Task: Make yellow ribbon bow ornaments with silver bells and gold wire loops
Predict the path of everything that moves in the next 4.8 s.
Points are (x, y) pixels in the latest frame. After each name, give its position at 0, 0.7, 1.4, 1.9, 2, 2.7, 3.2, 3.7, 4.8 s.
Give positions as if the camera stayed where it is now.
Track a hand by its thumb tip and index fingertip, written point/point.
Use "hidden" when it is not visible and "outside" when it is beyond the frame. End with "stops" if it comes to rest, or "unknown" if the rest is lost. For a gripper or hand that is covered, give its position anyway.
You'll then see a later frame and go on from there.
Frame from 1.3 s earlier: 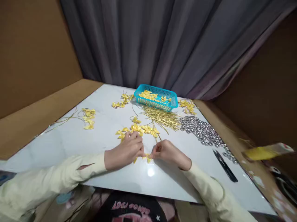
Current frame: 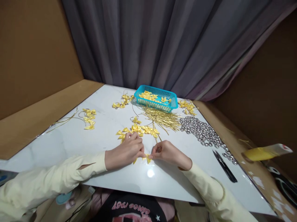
yellow ribbon bow: (148, 158) (145, 149) hidden hidden hidden hidden hidden hidden hidden
yellow ribbon bow: (155, 133) (153, 130) (150, 137) (146, 145) (147, 147) (148, 155) (147, 158) stops
left hand: (161, 153)/(155, 155) (158, 149)/(161, 148) (153, 139)/(157, 141) (161, 145)/(161, 144) (160, 148)/(159, 146) (160, 152)/(158, 154) (161, 152)/(156, 155) (161, 151)/(156, 154) (161, 154)/(156, 155)
right hand: (162, 154)/(167, 157) (171, 133)/(169, 135) (172, 131)/(168, 133) (164, 142)/(161, 139) (164, 145)/(162, 143) (167, 155)/(165, 154) (168, 158)/(167, 157) (166, 157)/(167, 159) (164, 159)/(166, 158)

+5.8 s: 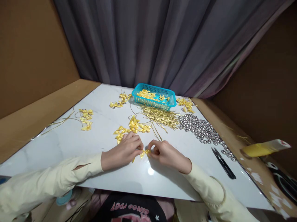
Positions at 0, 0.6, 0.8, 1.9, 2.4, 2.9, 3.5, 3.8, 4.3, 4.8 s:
yellow ribbon bow: (145, 153) (145, 154) (145, 154) (145, 155) (144, 151) (137, 142) hidden hidden hidden hidden
yellow ribbon bow: (147, 128) (147, 128) (147, 128) (147, 128) (147, 128) (144, 128) (148, 156) (145, 153) (144, 149) (141, 148)
left hand: (158, 149)/(156, 152) (158, 149)/(153, 151) (160, 150)/(153, 152) (159, 150)/(153, 152) (158, 147)/(151, 150) (148, 135)/(149, 135) (160, 155)/(159, 151) (160, 154)/(159, 154) (160, 151)/(154, 156) (156, 146)/(151, 152)
right hand: (166, 153)/(162, 151) (164, 153)/(165, 154) (164, 153)/(165, 153) (164, 153)/(165, 156) (164, 144)/(163, 145) (165, 136)/(161, 130) (165, 146)/(164, 151) (166, 146)/(163, 152) (162, 149)/(163, 148) (157, 150)/(159, 146)

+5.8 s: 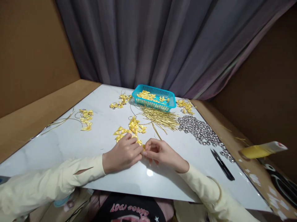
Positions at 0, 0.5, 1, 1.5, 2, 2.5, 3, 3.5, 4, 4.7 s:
yellow ribbon bow: (144, 147) (148, 164) (147, 165) (146, 165) (147, 161) stops
left hand: (157, 151)/(151, 154) (161, 160)/(161, 158) (160, 160)/(157, 161) (160, 159)/(155, 160) (160, 159)/(155, 157) (159, 158)/(155, 157) (159, 157)/(155, 158) (160, 158)/(154, 158) stops
right hand: (156, 152)/(161, 151) (169, 168)/(169, 164) (170, 164)/(166, 164) (166, 167)/(166, 163) (163, 163)/(165, 159) (164, 163)/(165, 160) (165, 162)/(165, 159) (164, 162)/(165, 160) stops

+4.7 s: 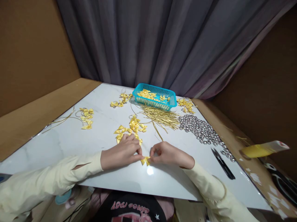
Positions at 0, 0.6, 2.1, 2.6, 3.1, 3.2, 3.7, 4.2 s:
yellow ribbon bow: (143, 128) (143, 128) (145, 150) (145, 150) (145, 151) (145, 151) (144, 154) (144, 157)
left hand: (160, 156)/(153, 158) (161, 156)/(153, 157) (159, 149)/(159, 146) (158, 149)/(155, 149) (158, 149)/(153, 150) (158, 149)/(153, 151) (158, 152)/(154, 153) (158, 152)/(151, 152)
right hand: (165, 159)/(165, 160) (165, 159)/(165, 160) (163, 152)/(160, 149) (163, 150)/(162, 149) (161, 152)/(162, 149) (162, 152)/(162, 149) (162, 155)/(163, 155) (163, 154)/(164, 155)

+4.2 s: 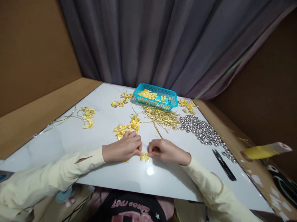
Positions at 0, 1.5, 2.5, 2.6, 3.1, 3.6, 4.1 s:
yellow ribbon bow: (145, 157) (146, 157) (131, 138) stops
left hand: (158, 152)/(152, 152) (158, 149)/(154, 152) (149, 131)/(146, 134) (143, 120)/(139, 122) (129, 115)/(130, 117) (141, 119)/(143, 121) (145, 122)/(149, 122)
right hand: (164, 154)/(165, 155) (164, 154)/(165, 157) (160, 132)/(160, 135) (157, 124)/(158, 125) (153, 117)/(152, 114) (151, 119)/(150, 114) (152, 127)/(150, 124)

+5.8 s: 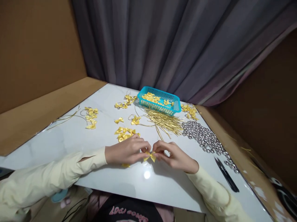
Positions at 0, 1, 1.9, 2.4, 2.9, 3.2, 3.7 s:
yellow ribbon bow: (150, 157) (149, 159) (148, 162) (148, 158) (149, 154) (149, 157) (149, 148)
left hand: (164, 154)/(162, 154) (161, 157)/(162, 156) (161, 162)/(159, 165) (161, 154)/(157, 157) (161, 151)/(158, 153) (160, 153)/(156, 155) (162, 146)/(158, 150)
right hand: (169, 153)/(169, 154) (167, 162)/(168, 162) (166, 163)/(166, 165) (164, 158)/(170, 158) (166, 154)/(171, 153) (165, 155)/(171, 156) (162, 153)/(167, 148)

